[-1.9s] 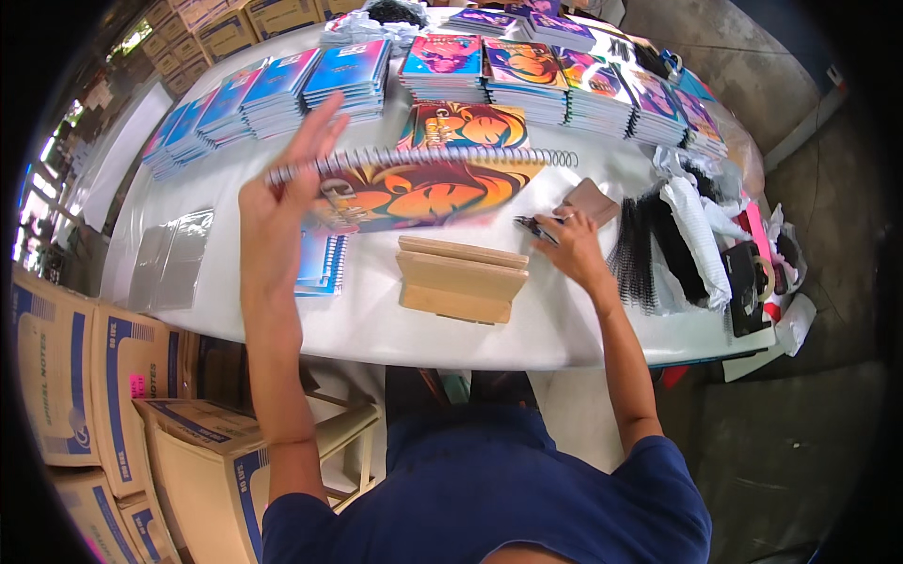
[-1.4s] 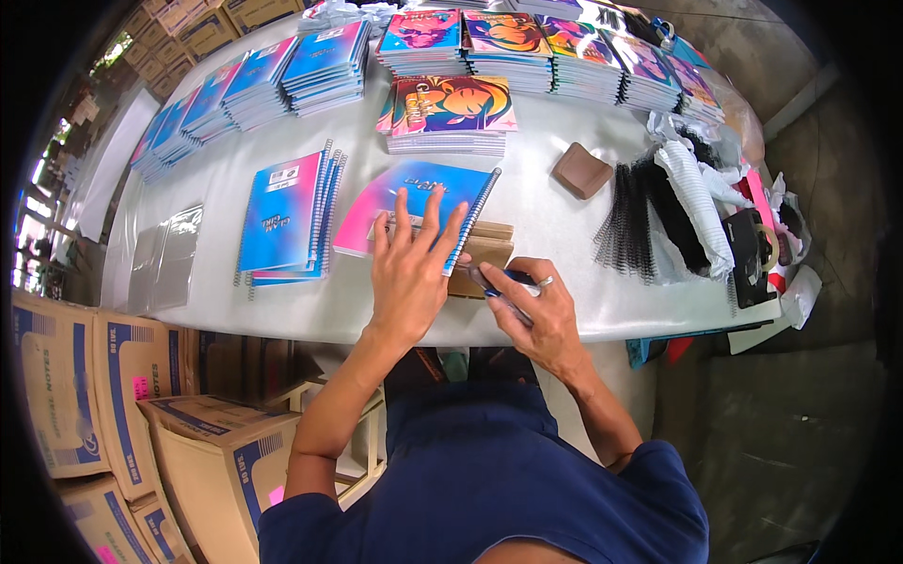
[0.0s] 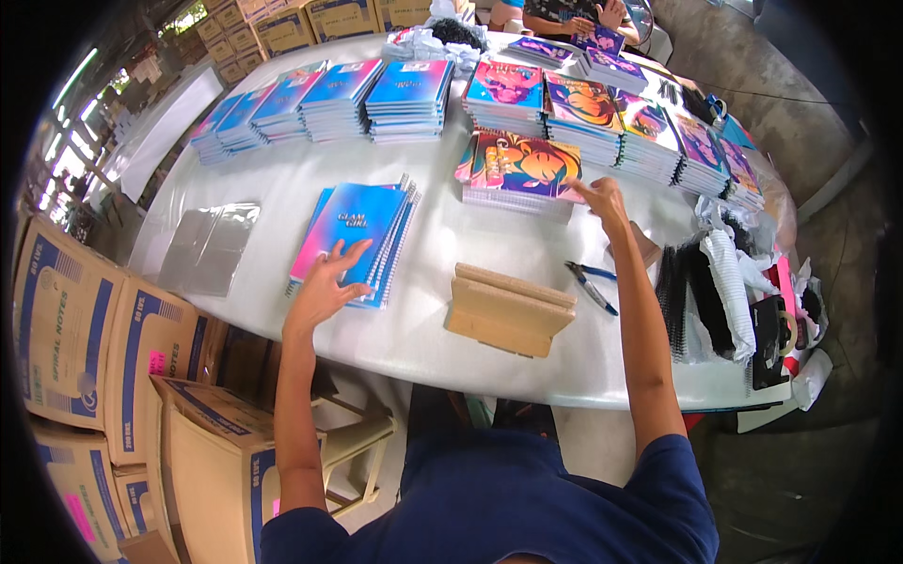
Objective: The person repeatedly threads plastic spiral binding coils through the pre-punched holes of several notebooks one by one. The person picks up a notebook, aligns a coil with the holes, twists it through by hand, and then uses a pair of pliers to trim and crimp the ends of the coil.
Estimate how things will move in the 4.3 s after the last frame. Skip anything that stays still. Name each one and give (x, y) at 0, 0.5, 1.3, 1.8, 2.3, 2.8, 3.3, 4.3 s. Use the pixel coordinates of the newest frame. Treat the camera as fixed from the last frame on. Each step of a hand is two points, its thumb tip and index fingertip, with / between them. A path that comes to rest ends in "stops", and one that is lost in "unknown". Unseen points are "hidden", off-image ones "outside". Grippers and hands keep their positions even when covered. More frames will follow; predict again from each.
spiral notebook with orange cartoon front and blue-pink back: (525, 164) (538, 176) (519, 289) (520, 289) (520, 289) (520, 289) (479, 280) (487, 281)
black spiral binding coil: hidden hidden hidden hidden hidden (662, 287) (637, 311) (628, 334)
left hand: (370, 299)/(368, 247) (455, 195)/(431, 152) (465, 276)/(459, 220) (424, 259)/(394, 206) (450, 242)/(423, 183) (593, 298)/(606, 250) (584, 308)/(597, 265) (581, 339)/(606, 277)
right hand: (574, 183)/(584, 195) (591, 205)/(616, 217) (573, 337)/(570, 314) (665, 254)/(673, 255) (673, 249)/(681, 252) (682, 251)/(682, 249) (617, 311)/(618, 296) (624, 258)/(622, 236)

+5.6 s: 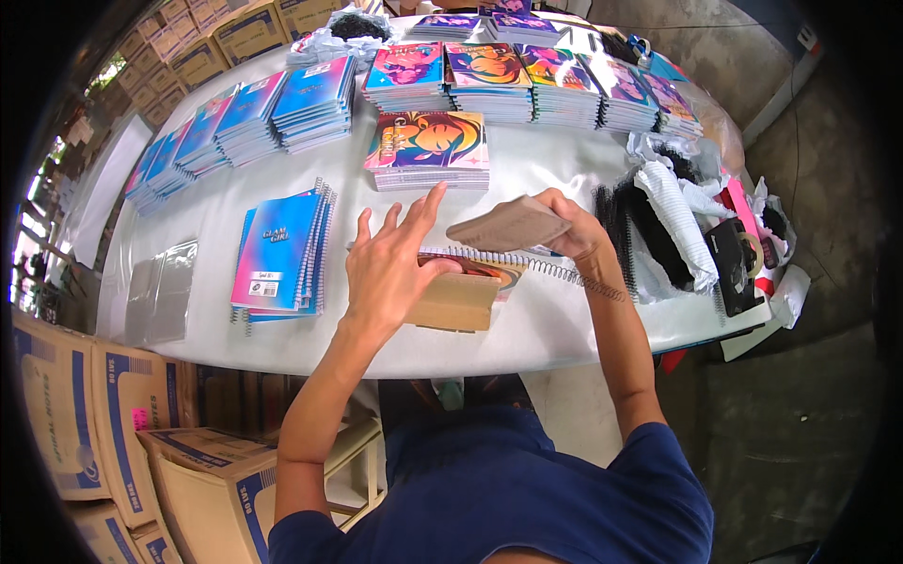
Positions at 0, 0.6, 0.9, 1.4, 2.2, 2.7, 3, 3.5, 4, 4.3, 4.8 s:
spiral notebook with orange cartoon front and blue-pink back: (444, 261) (441, 263) (438, 264) (433, 266) (364, 221) (409, 246) (407, 245) (295, 197) (247, 208) (271, 257) (272, 255)
blue-handled pliers: (518, 239) (518, 239) (518, 239) (518, 239) (523, 236) (501, 313) (490, 313) (515, 217) (516, 227) stops
brown rubber pad: (508, 226) (452, 234) (448, 214) (419, 228) (564, 188) stops
black spiral binding coil: (525, 262) (488, 256) (467, 252) (443, 254) (363, 190) (465, 250) (464, 249) (286, 197) (299, 243) (303, 253) (306, 251)
left hand: (454, 272)/(444, 184) (424, 268)/(406, 181) (405, 261)/(359, 178) (387, 254)/(330, 193) (304, 213)/(315, 168) (432, 294)/(451, 242) (427, 291)/(451, 240) (283, 228)/(263, 172) (197, 203)/(216, 174) (260, 233)/(254, 217) (245, 232)/(228, 214)
right hand: (512, 229)/(489, 234) (471, 213)/(455, 226) (452, 210)/(440, 224) (424, 223)/(424, 226) (534, 239)/(534, 211) (497, 325)/(501, 291) (484, 333)/(486, 313) (505, 224)/(513, 201) (308, 222)/(300, 198) (338, 240)/(336, 233) (400, 170)/(410, 158)

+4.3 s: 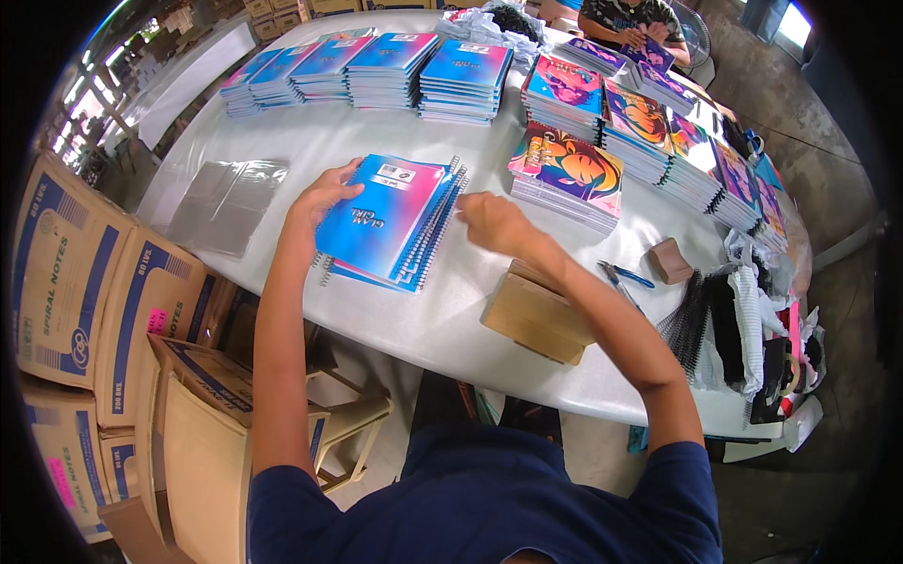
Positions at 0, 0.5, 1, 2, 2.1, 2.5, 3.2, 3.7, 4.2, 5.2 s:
spiral notebook with orange cartoon front and blue-pink back: (571, 165) (571, 165) (576, 169) (579, 287) (574, 287) (581, 290) (581, 290) (538, 277) (546, 278) (538, 273)
brown rubber pad: (669, 261) (669, 261) (669, 261) (669, 261) (669, 261) (669, 261) (669, 261) (669, 261) (669, 261) (664, 297)
black spiral binding coil: hidden hidden hidden hidden hidden hidden (687, 305) (663, 308) stops
left hand: (369, 185)/(364, 165) (351, 176)/(337, 151) (473, 159)/(474, 121) (531, 277)/(519, 228) (526, 290)/(502, 231) (494, 248)/(454, 188) (603, 275)/(632, 226) (629, 308)/(642, 266) (636, 312)/(655, 269) (621, 313)/(645, 234)
right hand: (461, 227)/(458, 219) (533, 182)/(543, 173) (610, 187)/(619, 201) (607, 337)/(616, 304) (607, 341)/(612, 306) (685, 277)/(694, 276) (706, 270)/(705, 280) (664, 305)/(661, 294) (660, 317)/(656, 310) (690, 305)/(660, 285)

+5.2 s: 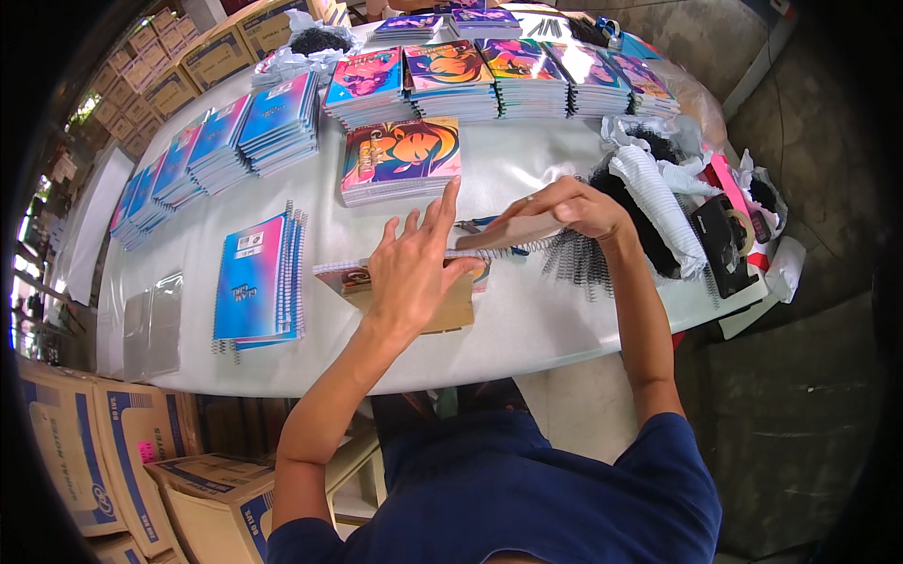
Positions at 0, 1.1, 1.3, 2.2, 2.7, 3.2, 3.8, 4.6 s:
spiral notebook with orange cartoon front and blue-pink back: (364, 275) (366, 278) (373, 281) (400, 272) (402, 272) (404, 273) (397, 275) (403, 268)
brown rubber pad: (511, 230) (518, 212) (518, 212) (484, 238) (459, 240) (429, 237) (405, 246) (370, 234)
black spiral binding coil: (519, 248) (504, 247) (491, 254) (513, 253) (491, 256) (469, 251) (428, 260) (413, 251)
left hand: (478, 268)/(453, 180) (477, 261)/(475, 217) (492, 269)/(489, 220) (467, 270)/(438, 178) (438, 273)/(409, 185) (416, 274)/(380, 189) (376, 278)/(307, 207) (358, 272)/(296, 224)
right hand: (544, 223)/(510, 218) (505, 254)/(510, 242) (507, 261)/(503, 249) (509, 217)/(491, 223) (479, 225)/(467, 227) (463, 198)/(444, 217) (412, 227)/(415, 235) (370, 226)/(377, 231)

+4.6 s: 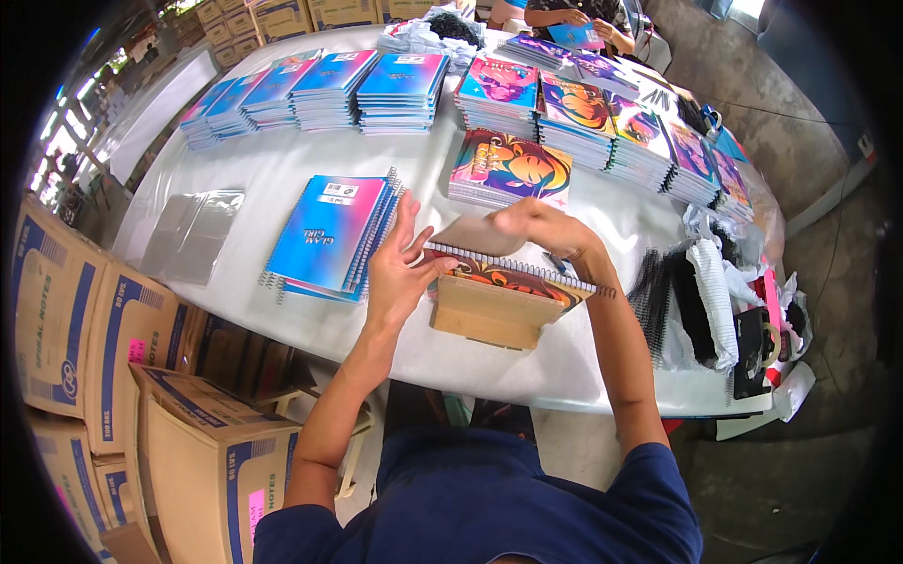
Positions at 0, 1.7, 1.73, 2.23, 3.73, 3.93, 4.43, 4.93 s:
spiral notebook with orange cartoon front and blue-pink back: (505, 278) (470, 254) (469, 254) (326, 227) stops
spiral notebook with orange cartoon front: (514, 166) (514, 166) (514, 166) (514, 166) (514, 166) (514, 166) (514, 166) (441, 265)
blue-handled pliers: (559, 264) (520, 344) (519, 341) (559, 262) (593, 271) stops
brown rubber pad: (480, 234) (621, 233) stops
black spiral binding coil: (516, 265) (520, 272) (519, 273) (367, 230) stops
black spiral binding coil: hidden hidden hidden hidden hidden hidden (646, 287) (619, 294)
left hand: (455, 264)/(408, 194) (478, 298)/(511, 256) (478, 296)/(509, 256) (346, 274)/(350, 225) (426, 266)/(398, 208) (407, 254)/(375, 206) (473, 257)/(458, 188) (579, 293)/(589, 256)
right hand: (489, 227)/(481, 233) (525, 347)/(510, 331) (526, 345)/(508, 333) (564, 246)/(565, 234) (634, 245)/(641, 247) (636, 252)/(646, 250) (661, 253)/(658, 259) (597, 297)/(599, 279)

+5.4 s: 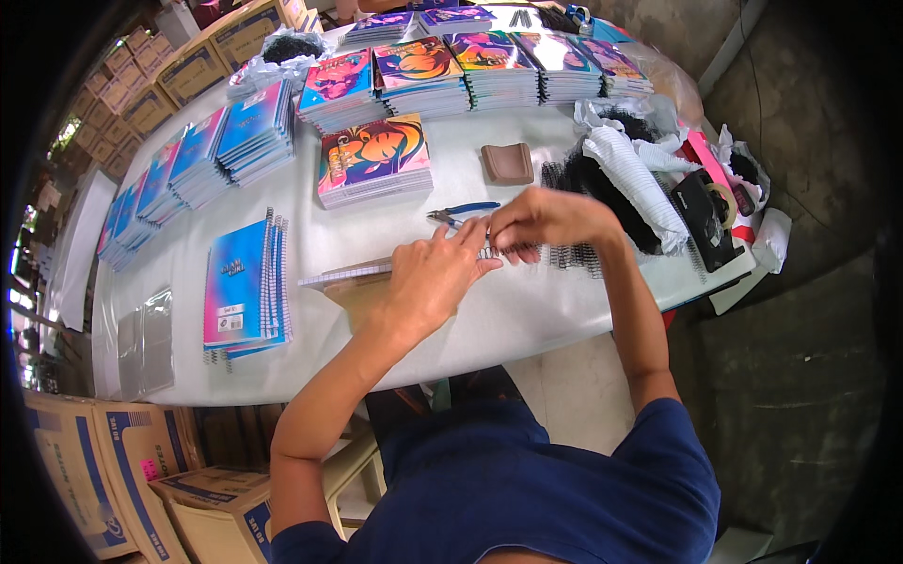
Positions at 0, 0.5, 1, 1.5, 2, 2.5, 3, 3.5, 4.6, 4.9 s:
spiral notebook with orange cartoon front: (364, 272) (348, 280) (340, 279) (341, 277) (402, 259) (404, 261) (404, 259) (407, 255) (374, 252) (408, 249)
brown rubber pad: (506, 164) (496, 174) (467, 222) (481, 203) (474, 200) (427, 221) (403, 233) (377, 223) (365, 226) (373, 232)
black spiral binding coil: (515, 251) (514, 243) (499, 244) (494, 236) (496, 225) (464, 237) (442, 240) (405, 241) (334, 250) (378, 245)
left hand: (489, 272)/(478, 216) (462, 258)/(441, 173) (451, 256)/(417, 167) (454, 260)/(416, 169) (431, 260)/(394, 178) (405, 264)/(369, 183) (381, 271)/(341, 192) (350, 270)/(284, 215) (330, 265)/(298, 228) (332, 268)/(292, 230)
right hand: (506, 252)/(506, 251) (514, 183)/(477, 176) (505, 201)/(471, 201) (505, 207)/(463, 206) (487, 193)/(453, 203) (446, 201)/(428, 214) (406, 226)/(395, 226) (392, 197)/(380, 211) (404, 261)/(358, 222) (417, 237)/(369, 223)

